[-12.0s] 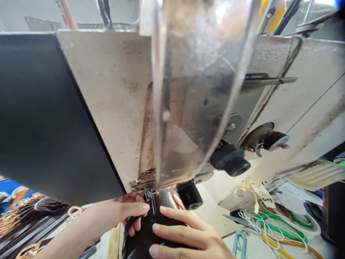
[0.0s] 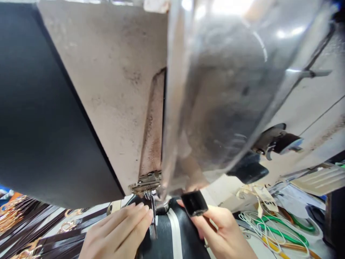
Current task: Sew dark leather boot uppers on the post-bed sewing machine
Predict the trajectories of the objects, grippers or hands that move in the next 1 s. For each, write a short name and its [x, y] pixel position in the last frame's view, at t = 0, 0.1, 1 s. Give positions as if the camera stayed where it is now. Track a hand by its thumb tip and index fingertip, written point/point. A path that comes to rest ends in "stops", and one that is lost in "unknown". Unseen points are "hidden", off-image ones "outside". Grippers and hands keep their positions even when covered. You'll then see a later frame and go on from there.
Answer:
dark leather boot upper: [172, 234] [170, 237] [150, 242]
right hand: [186, 208]/[181, 215] [183, 217]/[183, 226] [152, 216]/[153, 220]

